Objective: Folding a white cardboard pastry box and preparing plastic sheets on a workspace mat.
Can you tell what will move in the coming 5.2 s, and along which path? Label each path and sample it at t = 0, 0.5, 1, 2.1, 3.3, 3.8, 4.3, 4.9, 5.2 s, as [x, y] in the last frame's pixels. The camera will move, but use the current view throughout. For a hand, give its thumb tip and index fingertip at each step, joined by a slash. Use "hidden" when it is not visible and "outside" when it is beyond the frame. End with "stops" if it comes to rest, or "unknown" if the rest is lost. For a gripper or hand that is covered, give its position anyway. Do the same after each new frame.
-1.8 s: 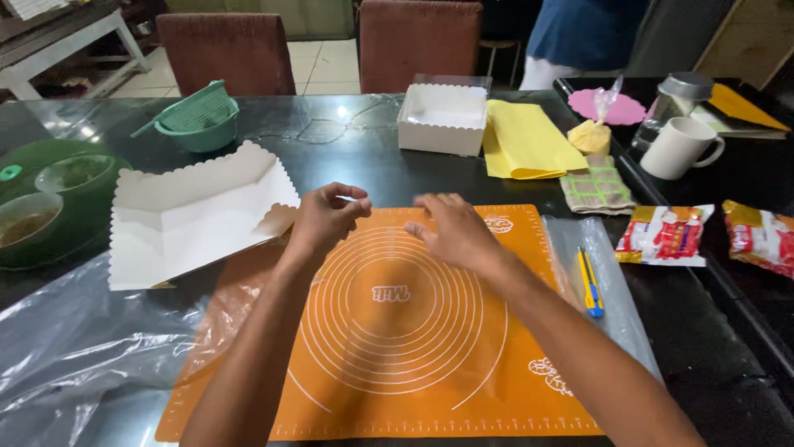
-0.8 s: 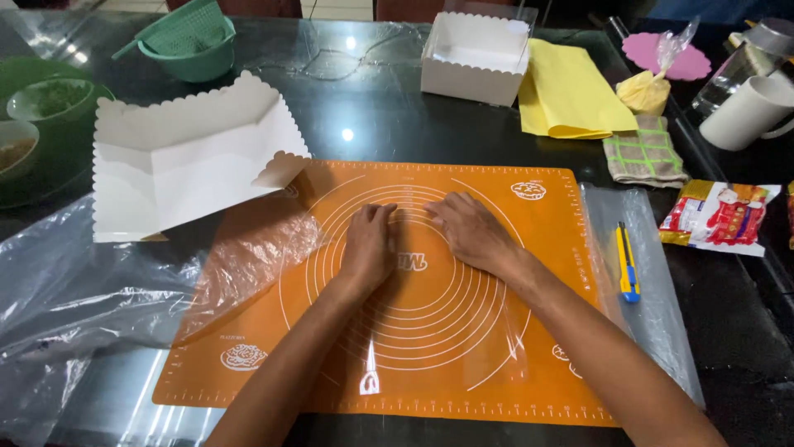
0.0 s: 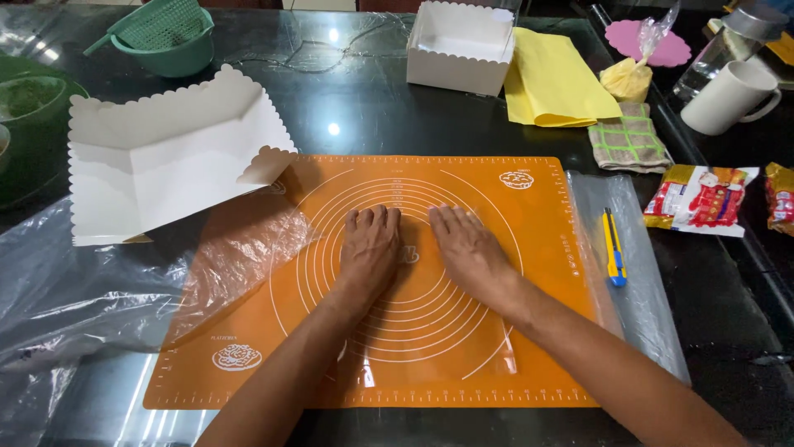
left hand: [393, 234]/[391, 218] [412, 245]/[393, 212] [415, 253]/[402, 216] [413, 257]/[405, 220] [401, 246]/[393, 218] [412, 254]/[404, 226] [420, 258]/[425, 217] [480, 266]/[477, 223] [483, 269]/[479, 229]
right hand: [452, 244]/[437, 209] [418, 264]/[436, 218] [421, 263]/[434, 221] [426, 254]/[432, 222] [426, 247]/[425, 221] [430, 244]/[427, 212] [434, 247]/[450, 219] [485, 245]/[481, 197] [491, 210]/[485, 185]

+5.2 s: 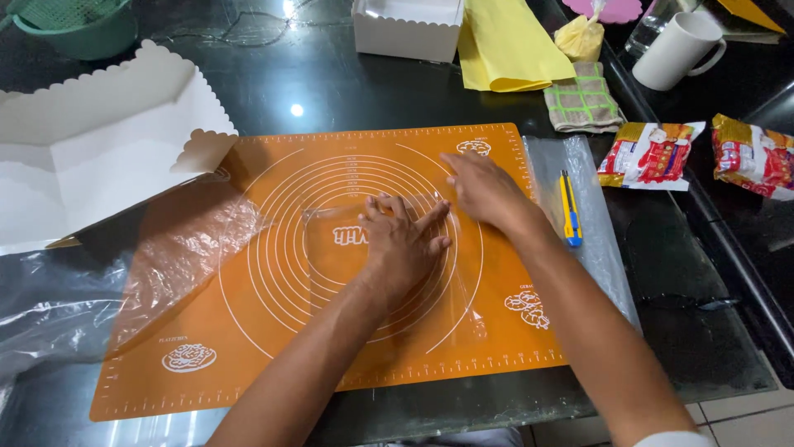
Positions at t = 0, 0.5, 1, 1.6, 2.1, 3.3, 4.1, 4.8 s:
left hand: [447, 240]/[442, 200] [445, 242]/[440, 201] [448, 241]/[423, 194] [448, 241]/[425, 194] [326, 261]/[304, 222] [321, 260]/[294, 226] stops
right hand: [453, 179]/[445, 154] [458, 203]/[446, 199] [469, 210]/[442, 195] [457, 221]/[438, 196] [420, 180]/[404, 154] [305, 190]/[305, 189] [324, 204]/[298, 212] [323, 225]/[297, 215]

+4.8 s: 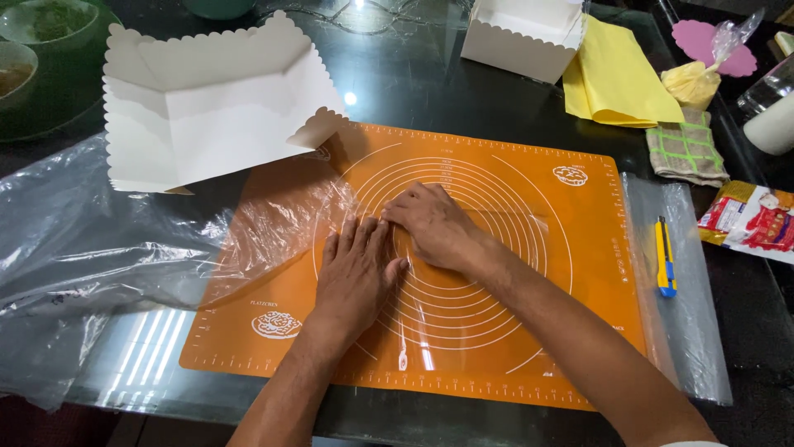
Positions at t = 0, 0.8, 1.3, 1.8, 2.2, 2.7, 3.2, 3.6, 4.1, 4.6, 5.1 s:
clear plastic lid sheet: [474, 288] [469, 273] [469, 274] [423, 170] [448, 138] [491, 226] [492, 274] [494, 268] [484, 276] stops
left hand: [403, 260]/[380, 221] [403, 258]/[386, 220] [467, 201]/[466, 197] [373, 131]/[377, 135] [320, 171]/[305, 140] [384, 239]/[318, 197] [434, 194]/[440, 198] [425, 222]/[442, 154] [447, 224]/[455, 185] [447, 227]/[460, 196] [408, 201]/[421, 174]
right hand: [411, 227]/[387, 212] [411, 236]/[396, 181] [545, 255]/[555, 254] [634, 189]/[573, 179] [616, 210]/[564, 147] [612, 147]/[597, 133] [551, 215]/[545, 210] [539, 210]/[532, 204] [527, 219]/[522, 206] [533, 224]/[525, 213] [537, 226]/[519, 207]

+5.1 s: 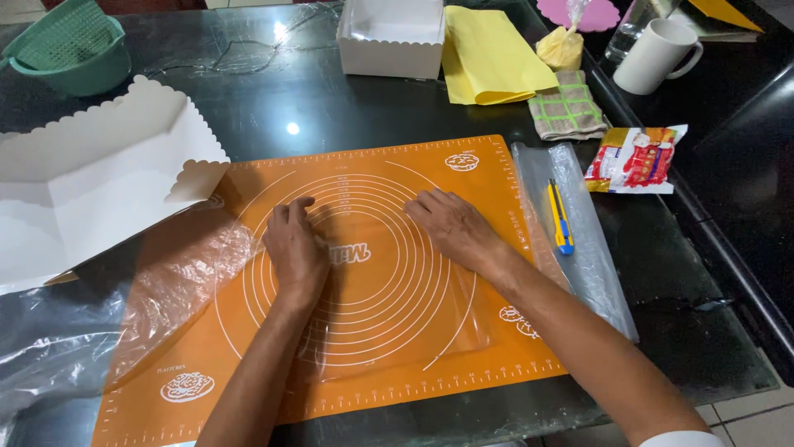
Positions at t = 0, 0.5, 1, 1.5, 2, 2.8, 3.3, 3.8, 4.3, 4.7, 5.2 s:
clear plastic lid sheet: [392, 281] [393, 284] [394, 290] stops
left hand: [304, 229]/[309, 201] [343, 239]/[344, 210] [357, 245]/[346, 222] [385, 257]/[356, 224] [381, 263]/[370, 223] [383, 267]/[370, 228] [380, 267]/[369, 229] [391, 263]/[373, 225] [386, 259]/[381, 223] [385, 263]/[359, 224] [379, 268]/[346, 227]
right hand: [431, 220]/[409, 207] [432, 222]/[410, 210] [430, 224]/[410, 215] [400, 265]/[414, 216] [402, 270]/[414, 221] [405, 267]/[413, 227] [390, 259]/[392, 226] [396, 259]/[399, 226] [395, 261]/[399, 222] [400, 262]/[409, 222] [398, 266]/[406, 223]

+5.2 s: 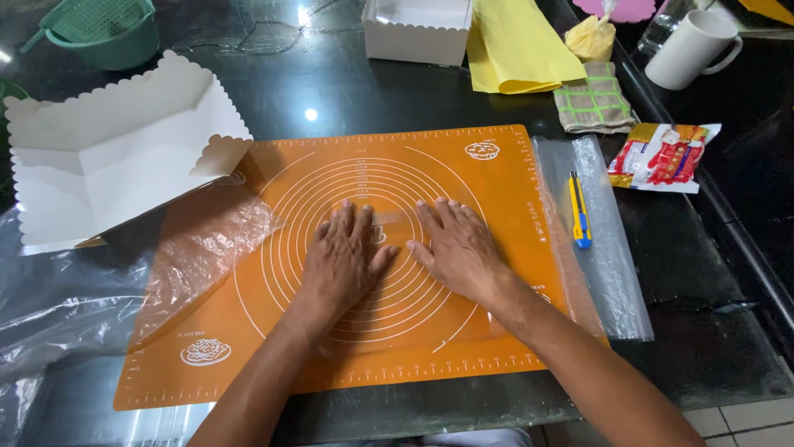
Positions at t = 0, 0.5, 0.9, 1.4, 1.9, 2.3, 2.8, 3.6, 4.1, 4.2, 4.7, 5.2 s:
left hand: [393, 246]/[362, 204] [393, 245]/[379, 204] [427, 246]/[418, 206] [469, 259]/[473, 222] [469, 258]/[472, 221] [468, 257]/[469, 220] [468, 256]/[471, 216] [451, 258]/[460, 213] [319, 230]/[304, 226] [317, 230]/[309, 233] [325, 232]/[307, 232] [325, 232]/[299, 227]
right hand: [412, 245]/[423, 203] [411, 243]/[412, 208] [475, 211]/[457, 167] [465, 184]/[457, 173] [484, 211]/[468, 207] [491, 225]/[464, 209] [490, 221]/[464, 201] [484, 225]/[459, 200] [371, 186]/[358, 167] [345, 185]/[333, 173] [326, 204]/[328, 199] [344, 228]/[325, 218]

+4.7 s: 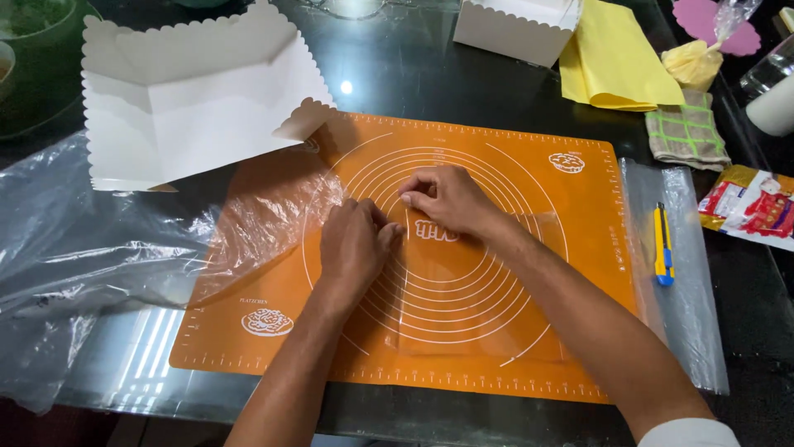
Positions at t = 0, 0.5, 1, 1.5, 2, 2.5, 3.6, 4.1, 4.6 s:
clear plastic lid sheet: [478, 276] [479, 277] [479, 276] [477, 284] [487, 236] [520, 167] [527, 143] [514, 144] [543, 130]
left hand: [398, 229]/[379, 225] [399, 229]/[373, 219] [398, 231]/[391, 209] [392, 225]/[379, 197] [395, 225]/[382, 185] [434, 126]/[438, 102] [448, 62]/[439, 29] [424, 38]/[436, 22] [531, 79]/[524, 26]
right hand: [403, 200]/[404, 195] [418, 228]/[400, 214] [415, 229]/[398, 209] [450, 219]/[436, 181] [609, 145]/[600, 149] [629, 135]/[618, 128] [667, 87]/[662, 67] [631, 107]/[643, 76] [704, 81]/[735, 74]

